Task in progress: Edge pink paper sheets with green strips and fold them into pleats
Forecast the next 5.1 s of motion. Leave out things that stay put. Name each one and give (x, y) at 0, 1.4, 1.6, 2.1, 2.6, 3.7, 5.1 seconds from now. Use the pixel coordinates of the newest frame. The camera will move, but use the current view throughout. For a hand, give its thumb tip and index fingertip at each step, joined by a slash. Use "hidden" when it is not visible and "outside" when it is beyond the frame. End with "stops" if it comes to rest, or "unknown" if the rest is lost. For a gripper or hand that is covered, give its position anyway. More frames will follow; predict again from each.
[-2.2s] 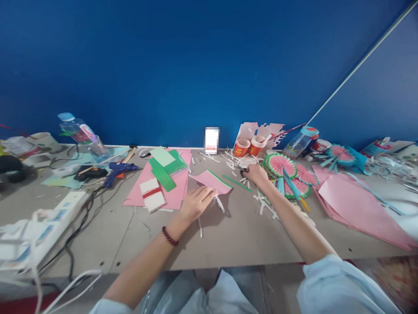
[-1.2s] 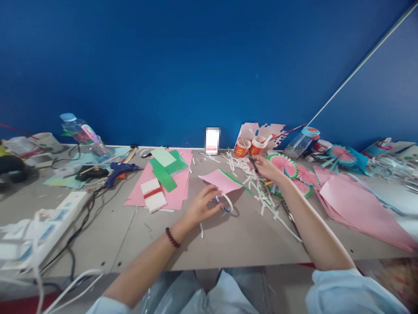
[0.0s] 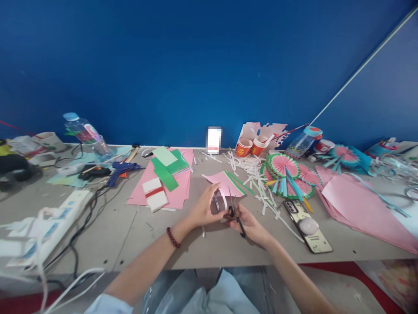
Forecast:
pink paper sheet with green edge: (225, 184) (229, 187) (229, 187) (232, 190) (235, 189) stops
black-handled scissors: (236, 214) (255, 222) (255, 221) (254, 218) (256, 215) (252, 212) (252, 212)
roll of white double-sided tape: (221, 202) (221, 204) (220, 204) (222, 207) (223, 208) stops
left hand: (223, 212)/(222, 184) (221, 215)/(223, 189) (222, 216)/(224, 190) (222, 217)/(228, 192) (222, 221)/(229, 194) (222, 224)/(231, 195) (221, 224)/(231, 197)
right hand: (231, 224)/(230, 213) (249, 227)/(253, 222) (249, 226)/(253, 222) (247, 224)/(253, 217) (251, 222)/(256, 216) stops

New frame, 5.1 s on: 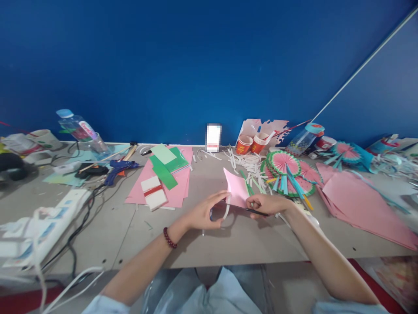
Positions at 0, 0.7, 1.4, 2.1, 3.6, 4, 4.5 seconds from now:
pink paper sheet with green edge: (236, 188) (235, 186) (231, 180) (215, 176) (214, 180) (215, 176) (217, 196)
black-handled scissors: (251, 210) (250, 208) (250, 194) (233, 197) (231, 176) (230, 178) hidden
roll of white double-sided tape: (223, 209) (224, 209) (218, 203) (222, 197) hidden hidden hidden
left hand: (221, 222)/(231, 195) (222, 219)/(228, 190) (218, 213)/(224, 184) (215, 197)/(211, 177) (200, 186)/(205, 179) (200, 186)/(209, 179) (198, 180)/(198, 174)
right hand: (249, 218)/(255, 212) (251, 219)/(254, 211) (241, 200)/(248, 196) (225, 203)/(233, 197) (230, 180)/(235, 180) (230, 174)/(233, 165) (230, 179)/(229, 183)

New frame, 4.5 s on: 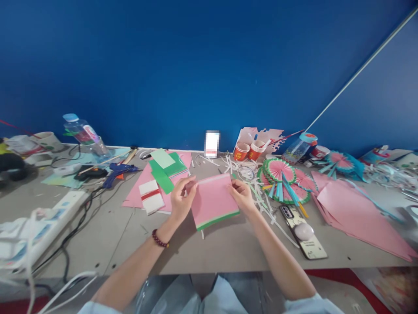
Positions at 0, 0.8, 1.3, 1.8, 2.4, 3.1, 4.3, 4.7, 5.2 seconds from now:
pink paper sheet with green edge: (214, 201) (213, 195) (202, 183) (199, 190) (198, 190) (199, 195) (212, 196) (210, 199) (214, 198)
white tape backing strip: (212, 178) (212, 177) hidden hidden hidden hidden (194, 180) (202, 184) (196, 179)
left hand: (196, 185)/(196, 178) (200, 189)/(203, 186) (207, 196)/(212, 188) (207, 197)/(212, 192) (207, 200)/(212, 196) (206, 196)/(209, 196) (193, 181)/(191, 179) (205, 190)/(203, 182) (188, 179)/(189, 179)
right hand: (227, 185)/(227, 189) (229, 182)/(226, 184) (215, 195)/(214, 193) (213, 198)/(208, 195) (214, 200)/(206, 200) (212, 200)/(206, 200) (228, 184)/(226, 184) (223, 186)/(221, 187) (230, 182)/(229, 183)

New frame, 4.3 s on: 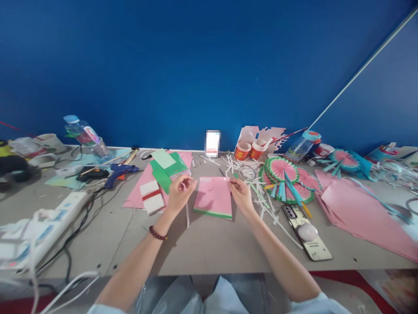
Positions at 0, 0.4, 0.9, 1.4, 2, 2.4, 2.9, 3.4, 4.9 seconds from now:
pink paper sheet with green edge: (214, 196) (211, 199) (215, 199) (231, 198) (227, 224) (227, 221) (226, 215) (224, 205) (218, 195)
white tape backing strip: (195, 181) (202, 185) (197, 179) (174, 172) (187, 175) (190, 179) stops
short pale green-white strip: hidden hidden hidden hidden hidden hidden hidden (257, 188) (213, 195)
left hand: (193, 181)/(191, 179) (206, 190)/(204, 182) (189, 179)/(190, 179) (170, 170)/(170, 171) (177, 183)/(181, 176) (204, 202)/(217, 199) (211, 215)/(219, 209) (209, 209)/(215, 204) (210, 193)/(209, 195)
right hand: (229, 184)/(227, 184) (224, 186)/(222, 187) (232, 182)/(230, 183) (234, 183)/(231, 183) (211, 200)/(206, 204) (249, 187)/(247, 185) (259, 192)/(256, 193) (258, 191)/(256, 192) (219, 195)/(219, 195)

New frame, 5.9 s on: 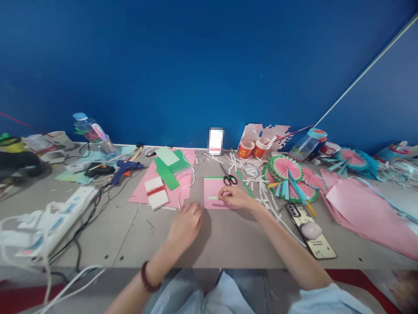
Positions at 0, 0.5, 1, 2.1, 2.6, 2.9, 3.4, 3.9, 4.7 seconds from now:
short pale green-white strip: (214, 198) (212, 203) (211, 203) (208, 206) (213, 201) (210, 203) stops
left hand: (198, 211)/(203, 209) (209, 225)/(213, 215) stops
right hand: (218, 199)/(219, 200) (216, 202)/(217, 204) (216, 203)/(216, 205) (208, 209)/(210, 213) (211, 203)/(214, 207) (211, 200)/(213, 208) (210, 203)/(209, 206) (212, 202)/(210, 206) (209, 204)/(211, 206)

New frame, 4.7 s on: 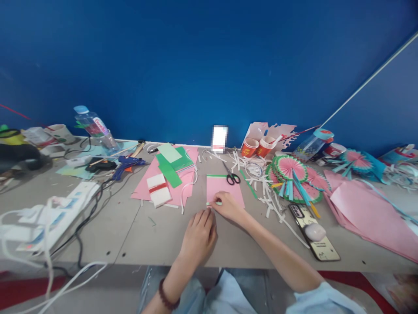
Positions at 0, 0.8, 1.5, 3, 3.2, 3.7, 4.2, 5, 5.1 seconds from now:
short pale green-white strip: (210, 204) (211, 205) (211, 205) (214, 205) (213, 206) (214, 207) (214, 207) (220, 207) (220, 207)
right hand: (211, 203)/(213, 204) (213, 203)/(214, 205) (214, 203)/(214, 205) (217, 202)/(219, 205) (218, 202)/(219, 205) (218, 204)/(220, 206) (219, 204)/(220, 207) (225, 204)/(228, 207) (225, 204)/(227, 207)

